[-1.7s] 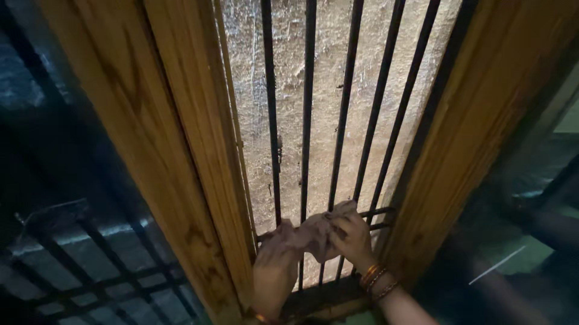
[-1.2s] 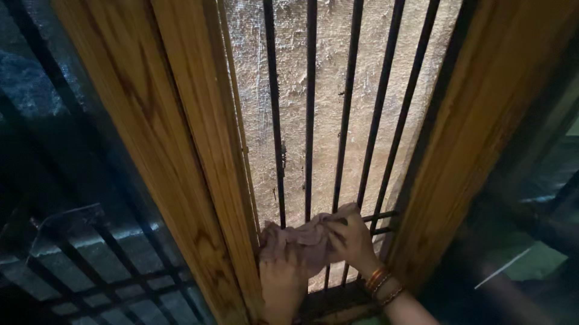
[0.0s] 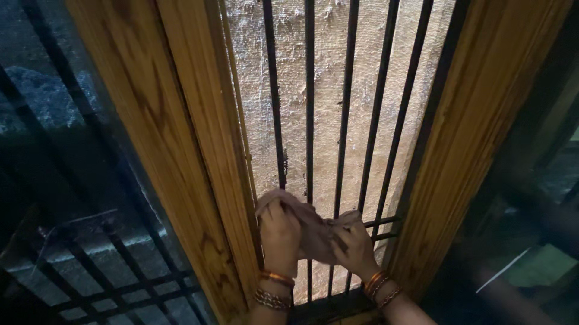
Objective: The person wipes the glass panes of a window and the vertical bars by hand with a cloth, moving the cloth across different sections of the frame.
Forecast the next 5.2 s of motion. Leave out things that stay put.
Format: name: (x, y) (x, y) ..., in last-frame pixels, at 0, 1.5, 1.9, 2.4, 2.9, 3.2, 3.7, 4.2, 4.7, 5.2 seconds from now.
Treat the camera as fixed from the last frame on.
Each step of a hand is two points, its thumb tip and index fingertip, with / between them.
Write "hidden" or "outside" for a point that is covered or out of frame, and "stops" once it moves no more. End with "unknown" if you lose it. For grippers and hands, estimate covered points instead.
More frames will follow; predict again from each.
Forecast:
brownish-pink cleaning cloth: (313, 231) (325, 240) (326, 192) (326, 213) (324, 235) (326, 233) (331, 233) (350, 207) (350, 215) (348, 206)
left hand: (289, 208)/(276, 197) (298, 230)/(285, 217) (317, 185)/(305, 171) (316, 206)/(307, 194) (311, 218)/(308, 211) (312, 207)/(315, 207) (312, 209)/(311, 206) (347, 205)/(332, 178) (344, 209)/(332, 189) (341, 207)/(333, 187)
right hand: (332, 240)/(331, 226) (343, 228)/(363, 211) (342, 169)/(342, 159) (341, 189)/(348, 177) (334, 217)/(336, 204) (342, 205)/(337, 203) (341, 209)/(337, 203) (373, 177)/(377, 166) (363, 213)/(360, 206) (365, 194)/(356, 196)

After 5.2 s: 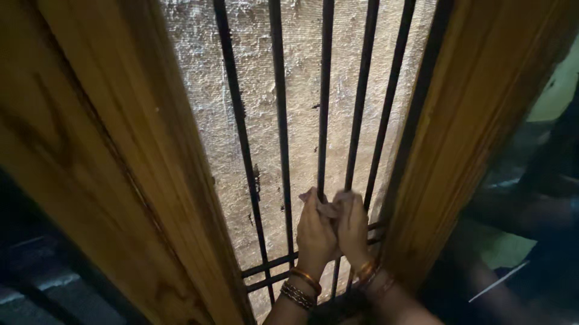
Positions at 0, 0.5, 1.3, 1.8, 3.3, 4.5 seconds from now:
brownish-pink cleaning cloth: (330, 210) (333, 198) (346, 207) (343, 223) (326, 270) (299, 269)
left hand: (323, 212)/(313, 191) (323, 209)/(311, 189) (334, 215)/(312, 193) (332, 216)/(311, 195) (311, 281)/(285, 267) (288, 310)/(270, 286)
right hand: (346, 196)/(338, 198) (349, 169)/(342, 169) (371, 172)/(379, 159) (364, 208)/(362, 202) (358, 260)/(359, 249) (310, 269)/(305, 252)

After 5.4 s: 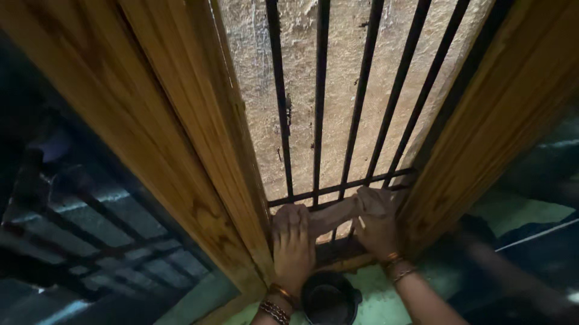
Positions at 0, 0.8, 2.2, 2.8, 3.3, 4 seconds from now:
brownish-pink cleaning cloth: (333, 214) (331, 220) (314, 270) (317, 271) (317, 269) (318, 262)
left hand: (313, 237)/(302, 207) (311, 244)/(301, 214) (307, 267)/(302, 249) (301, 269)/(301, 258) (307, 251)/(310, 251) (314, 247)/(319, 253)
right hand: (350, 217)/(353, 207) (344, 238)/(354, 234) (326, 286)/(325, 284) (321, 263)/(321, 262) (320, 264)/(321, 264) (315, 271)/(313, 266)

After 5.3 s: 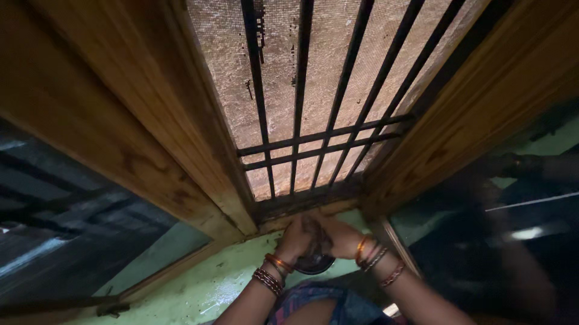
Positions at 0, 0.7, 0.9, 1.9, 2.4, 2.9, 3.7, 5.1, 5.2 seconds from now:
brownish-pink cleaning cloth: (314, 235) (314, 226) (313, 239) (309, 243) (310, 240) (304, 244) (310, 242) (358, 206) (361, 203)
left hand: (312, 228)/(314, 218) (302, 212)/(321, 225) (312, 223)/(321, 224) (320, 248)/(315, 247) (312, 234)/(306, 229) (315, 242)/(309, 246) (308, 245)/(304, 236) (329, 169)/(333, 168) (317, 161)/(322, 171)
right hand: (319, 247)/(311, 214) (322, 236)/(322, 205) (323, 242)/(330, 204) (316, 240)/(298, 217) (313, 237)/(315, 224) (314, 239)/(297, 218) (315, 258)/(312, 248) (390, 174)/(372, 137) (403, 168)/(397, 147)

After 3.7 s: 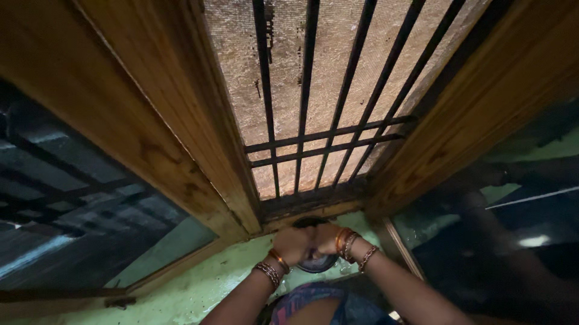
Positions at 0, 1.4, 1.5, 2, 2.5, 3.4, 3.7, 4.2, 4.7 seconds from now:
brownish-pink cleaning cloth: (313, 244) (359, 203) (361, 199) (380, 153) outside outside outside outside outside
left hand: (311, 247)/(307, 238) (331, 167)/(335, 167) (320, 160)/(325, 169) (259, 136)/(260, 119) unknown
right hand: (318, 260)/(315, 250) (389, 173)/(372, 139) (401, 168)/(395, 147) (485, 123)/(520, 110) outside outside unknown

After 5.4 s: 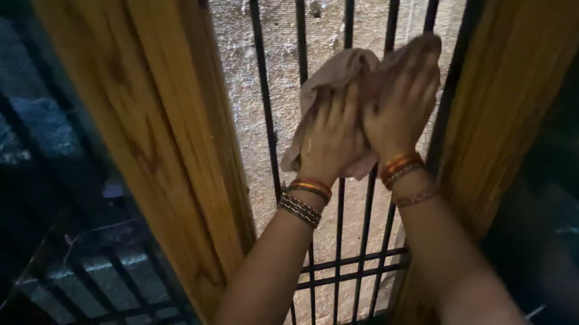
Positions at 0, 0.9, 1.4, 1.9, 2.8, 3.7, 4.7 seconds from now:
brownish-pink cleaning cloth: (360, 104) (343, 86) (309, 65) (293, 80) (312, 87) (327, 283) (403, 63)
left hand: (359, 124)/(350, 81) (347, 111)/(324, 67) (317, 90)/(272, 53) (316, 109)/(269, 78) (320, 115)/(290, 64) (324, 307)/(315, 291) (414, 88)/(396, 29)
right hand: (371, 87)/(420, 47) (356, 71)/(404, 31) (313, 48)/outside (275, 59)/(237, 25) (320, 78)/(322, 21) (338, 291)/(337, 269) (429, 2)/outside

